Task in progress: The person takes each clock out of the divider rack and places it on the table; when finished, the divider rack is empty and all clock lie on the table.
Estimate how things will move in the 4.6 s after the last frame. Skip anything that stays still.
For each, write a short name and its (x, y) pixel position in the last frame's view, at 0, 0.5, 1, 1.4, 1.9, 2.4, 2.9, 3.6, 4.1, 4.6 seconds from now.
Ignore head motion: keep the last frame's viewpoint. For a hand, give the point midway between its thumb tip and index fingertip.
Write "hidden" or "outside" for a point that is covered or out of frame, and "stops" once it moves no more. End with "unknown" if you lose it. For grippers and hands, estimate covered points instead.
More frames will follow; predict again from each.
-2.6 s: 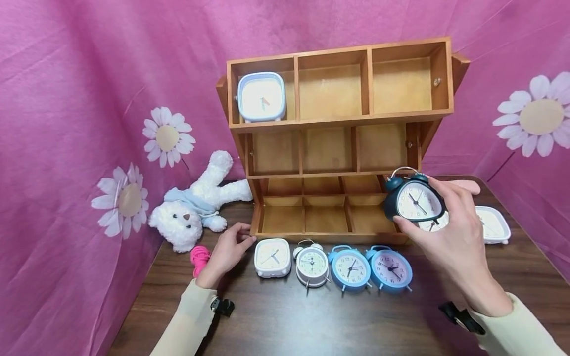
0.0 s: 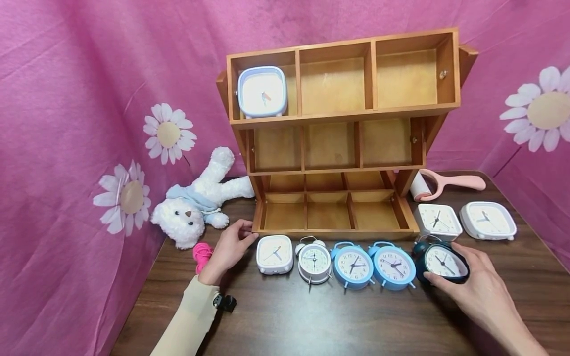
right hand: (452, 259) (456, 254) (451, 241) (437, 235) (433, 231) (410, 220) (378, 204) (324, 162) (292, 129) (273, 99)

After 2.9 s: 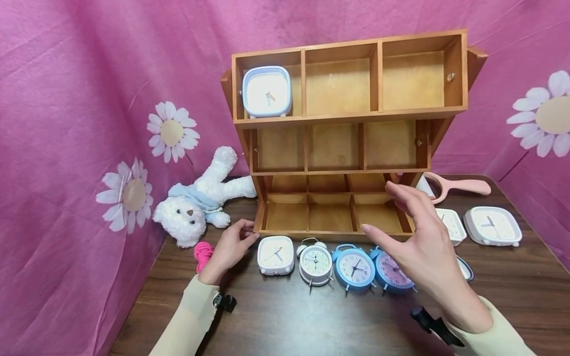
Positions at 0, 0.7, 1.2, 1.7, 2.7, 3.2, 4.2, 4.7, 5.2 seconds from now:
pale blue rounded-square clock: (267, 92) (267, 92) (267, 92) (267, 92) (265, 92) (265, 91) (274, 79) (304, 90) (340, 111)
right hand: (381, 208) (328, 163) (296, 130) (277, 99) (269, 83) (269, 82) (275, 70) (304, 83) (345, 105)

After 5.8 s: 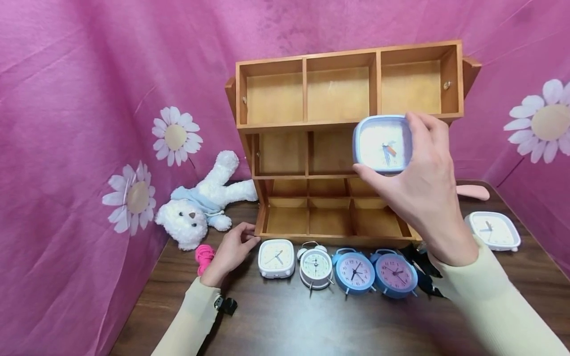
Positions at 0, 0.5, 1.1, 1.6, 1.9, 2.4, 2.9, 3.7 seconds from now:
pale blue rounded-square clock: (384, 144) (429, 163) (461, 193) (486, 219) (505, 236) (515, 257) (509, 271) (502, 277)
right hand: (389, 140) (437, 158) (471, 189) (500, 214) (523, 232) (530, 251) (527, 264) (516, 272)

